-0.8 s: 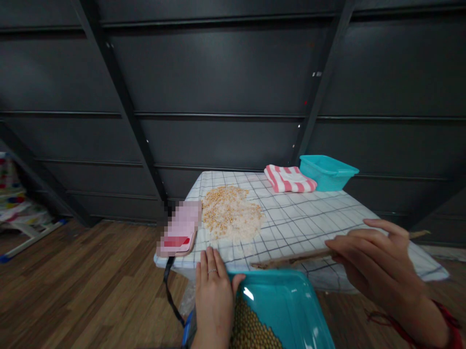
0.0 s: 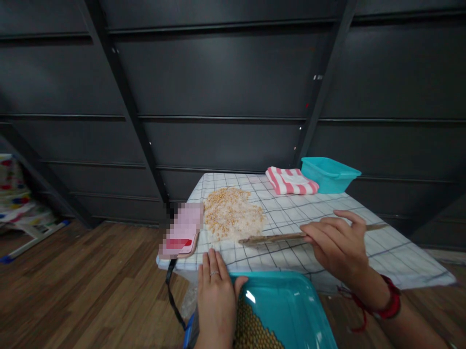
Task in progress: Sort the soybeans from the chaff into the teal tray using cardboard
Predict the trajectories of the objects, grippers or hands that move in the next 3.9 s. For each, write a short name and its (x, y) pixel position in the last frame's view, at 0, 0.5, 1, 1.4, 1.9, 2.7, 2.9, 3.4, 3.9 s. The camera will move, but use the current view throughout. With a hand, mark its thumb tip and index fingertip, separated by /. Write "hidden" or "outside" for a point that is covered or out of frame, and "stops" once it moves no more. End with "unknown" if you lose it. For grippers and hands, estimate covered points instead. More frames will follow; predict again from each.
brown cardboard sheet: (299, 236) (291, 222) (288, 242) (297, 260) (292, 245) (275, 227) (271, 199) (290, 193) (291, 195)
left hand: (241, 269)/(219, 253) (239, 269)/(217, 253) (239, 269)/(216, 253) (231, 272)/(215, 254) (237, 271)/(215, 254) (233, 271)/(215, 254) (234, 270)/(214, 254) (242, 268)/(224, 252) (244, 268)/(224, 253)
right hand: (306, 234)/(303, 236) (296, 218)/(293, 220) (310, 248)/(294, 247) (334, 277)/(310, 271) (326, 254)/(304, 251) (295, 237)/(281, 235) (280, 194)/(276, 196) (297, 184)/(290, 186) (302, 185)/(296, 187)

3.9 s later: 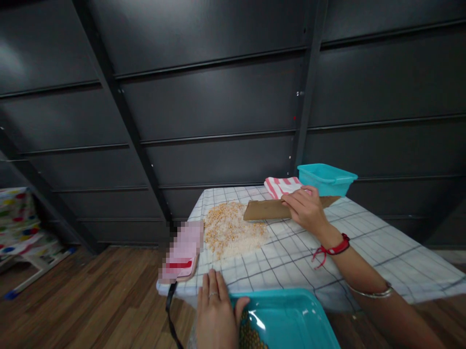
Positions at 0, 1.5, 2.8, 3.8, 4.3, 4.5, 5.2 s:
brown cardboard sheet: (277, 209) (282, 232) (281, 243) stops
teal tray with soybeans: (277, 326) outside outside outside stops
left hand: (239, 289)/(219, 274) (231, 301)/(250, 281) (200, 334)/(228, 296) (208, 308)/(217, 271) (189, 316)/(212, 279) (188, 318)/(211, 280) (217, 303)/(216, 272)
right hand: (285, 200)/(280, 202) (289, 245)/(286, 247) (301, 316)/(274, 302) (294, 311)/(280, 318) (298, 322)/(280, 327) (297, 318)/(280, 323) (291, 311)/(278, 321)

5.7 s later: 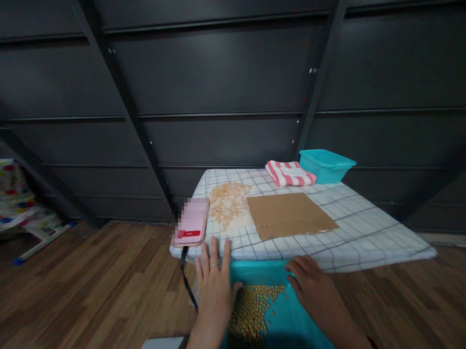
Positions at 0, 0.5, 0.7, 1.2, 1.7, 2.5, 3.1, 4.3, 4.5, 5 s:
brown cardboard sheet: (288, 214) (288, 214) (288, 214) (288, 214) (288, 214) (285, 197) (303, 197) (297, 191) (296, 197) (303, 201)
teal tray with soybeans: (265, 307) (266, 306) (268, 306) (268, 286) stops
left hand: (230, 276)/(228, 241) (228, 260)/(224, 239) (227, 263)/(223, 239) (228, 260)/(225, 236) (227, 259)/(223, 236) (226, 259)/(223, 237) (224, 258)/(221, 236) (229, 255)/(226, 234) stops
right hand: (296, 271)/(286, 276) (301, 267)/(289, 272) (301, 267)/(291, 273) (293, 261)/(289, 266) (294, 230)/(281, 220) (296, 199)/(287, 200) (319, 190)/(304, 187) (311, 188)/(299, 190) (311, 196)/(299, 198) (326, 202)/(309, 203)

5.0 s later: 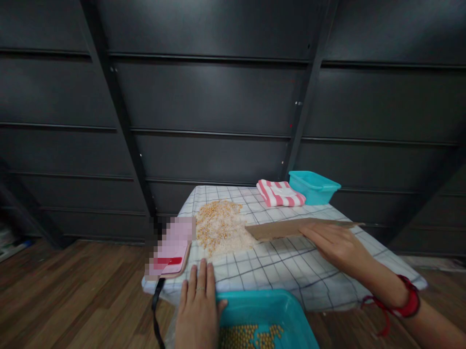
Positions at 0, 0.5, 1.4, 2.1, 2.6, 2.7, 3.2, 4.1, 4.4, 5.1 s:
brown cardboard sheet: (293, 229) (302, 234) (294, 236) (262, 201) (282, 208) (280, 210) (273, 209) (264, 218) (265, 223) (258, 230)
left hand: (212, 294)/(210, 266) (214, 294)/(211, 266) (214, 294)/(211, 266) (218, 298)/(218, 266) (229, 300)/(225, 270) (232, 299)/(226, 270) (222, 301)/(218, 270) (218, 304)/(214, 272) (217, 303)/(214, 272) (210, 307)/(208, 274)
right hand: (317, 233)/(299, 233) (331, 243)/(312, 239) (321, 244)/(299, 239) (275, 199)/(263, 200) (293, 203)/(281, 201) (292, 204)/(281, 202) (286, 205)/(276, 205) (279, 212)/(268, 212) (280, 215)/(267, 216) (279, 225)/(262, 228)

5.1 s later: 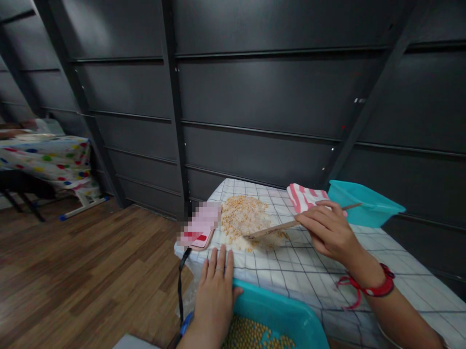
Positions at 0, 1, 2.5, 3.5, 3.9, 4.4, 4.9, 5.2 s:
brown cardboard sheet: (290, 224) (281, 239) (305, 249) (296, 256) (306, 265) (322, 280) (328, 293) (314, 276)
left hand: (229, 281)/(231, 253) (226, 279)/(228, 251) (236, 278)/(235, 251) (234, 280)/(233, 253) (234, 287)/(232, 258) (232, 289)/(231, 259) (238, 287)/(235, 258) (238, 288)/(234, 259)
right hand: (315, 225)/(295, 222) (308, 241)/(286, 236) (339, 250)/(320, 248) (330, 256)/(310, 256) (345, 267)/(323, 265) (359, 278)/(339, 276) (368, 292)/(347, 291) (347, 278)/(329, 279)

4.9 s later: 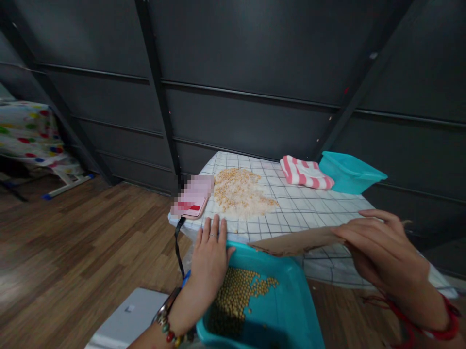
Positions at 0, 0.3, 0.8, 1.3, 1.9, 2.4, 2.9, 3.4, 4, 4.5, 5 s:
brown cardboard sheet: (312, 239) (300, 226) (290, 234) (297, 233) (292, 225) (318, 209) (319, 216) (318, 220) (309, 219) (307, 232) (312, 214)
right hand: (350, 236)/(331, 236) (332, 226)/(314, 227) (321, 229)/(304, 231) (330, 231)/(311, 232) (318, 223)/(300, 222) (344, 211)/(326, 204) (349, 220)/(325, 213) (349, 221)/(325, 216) (336, 219)/(314, 217) (341, 233)/(317, 233) (339, 215)/(322, 212)

